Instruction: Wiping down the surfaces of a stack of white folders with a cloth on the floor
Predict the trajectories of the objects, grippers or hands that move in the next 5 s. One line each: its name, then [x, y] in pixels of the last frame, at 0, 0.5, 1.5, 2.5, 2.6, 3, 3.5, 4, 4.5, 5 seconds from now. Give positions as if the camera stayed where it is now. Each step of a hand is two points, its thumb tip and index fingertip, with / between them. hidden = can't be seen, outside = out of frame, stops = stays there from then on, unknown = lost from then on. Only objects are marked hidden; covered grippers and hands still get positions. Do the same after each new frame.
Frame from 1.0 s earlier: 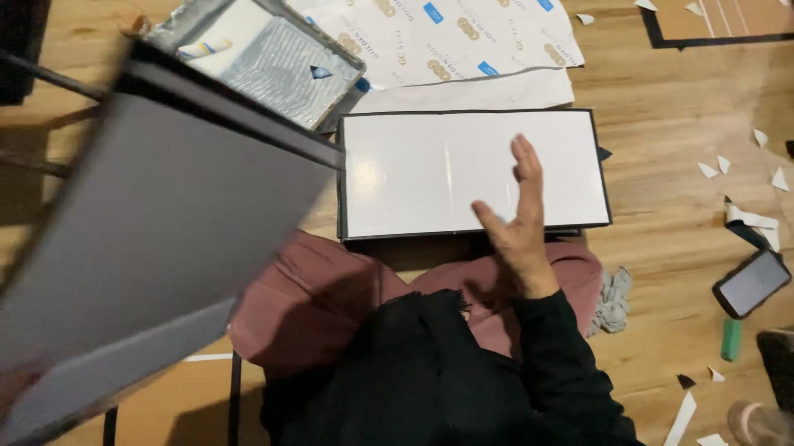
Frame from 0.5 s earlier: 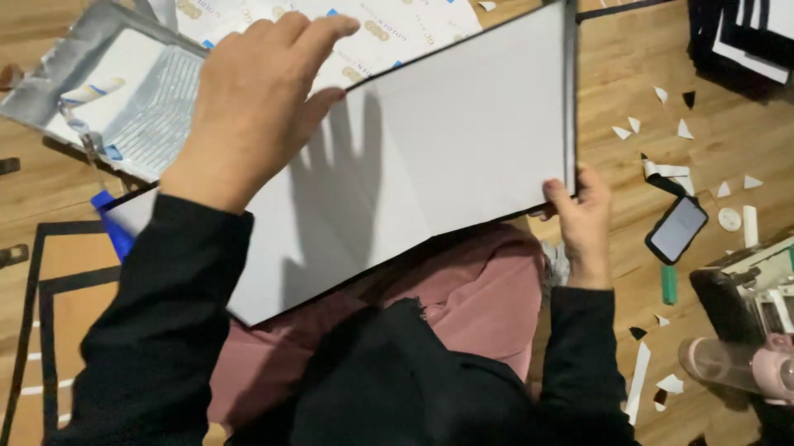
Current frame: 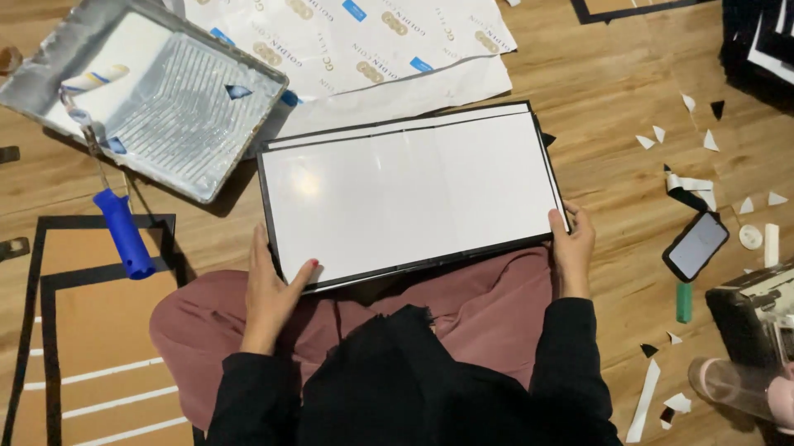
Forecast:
bunch of white folders with black edges: [412, 202] [408, 198] [410, 194] [400, 188] stops
gray paint tray with blue-handled roller: [146, 93] [146, 93] [146, 93] [146, 93] [146, 93] [138, 87] [42, 11] [33, 32] [33, 32] hidden
brown board with black border and white stripes: [118, 365] [118, 365] [118, 365] [118, 365] [118, 365] [118, 365] [118, 365] [118, 365] [118, 365] [142, 373]
left hand: [311, 258]/[261, 227] [278, 236]/[257, 217] [293, 242]/[266, 228] [362, 190]/[340, 157] [330, 181]/[304, 149] [200, 188]/[218, 192] [98, 78]/[122, 88] [272, 133]/[266, 119] [83, 380]/[36, 417] [131, 376]/[76, 396]
right hand: [551, 210]/[559, 204] [555, 199]/[564, 192] [543, 190]/[567, 168] [466, 180]/[487, 148] [485, 173]/[506, 145] [491, 169]/[512, 142] [497, 164]/[515, 132] [507, 166]/[524, 139] [538, 157]/[533, 154] [521, 179]/[524, 168]

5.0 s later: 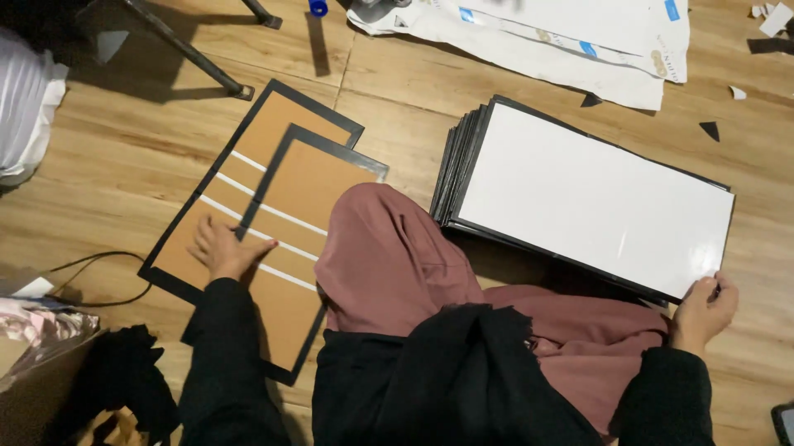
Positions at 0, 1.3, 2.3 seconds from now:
brown board with black border and white stripes: [283, 248] [278, 264] [278, 264]
brown board with black border and white stripes: [248, 161] [285, 177] [314, 165]
left hand: [275, 245]/[233, 235] [255, 214]/[224, 229] [260, 234]/[244, 258]
right hand: [709, 282]/[715, 274] [710, 303]/[733, 294] [704, 303]/[728, 295]

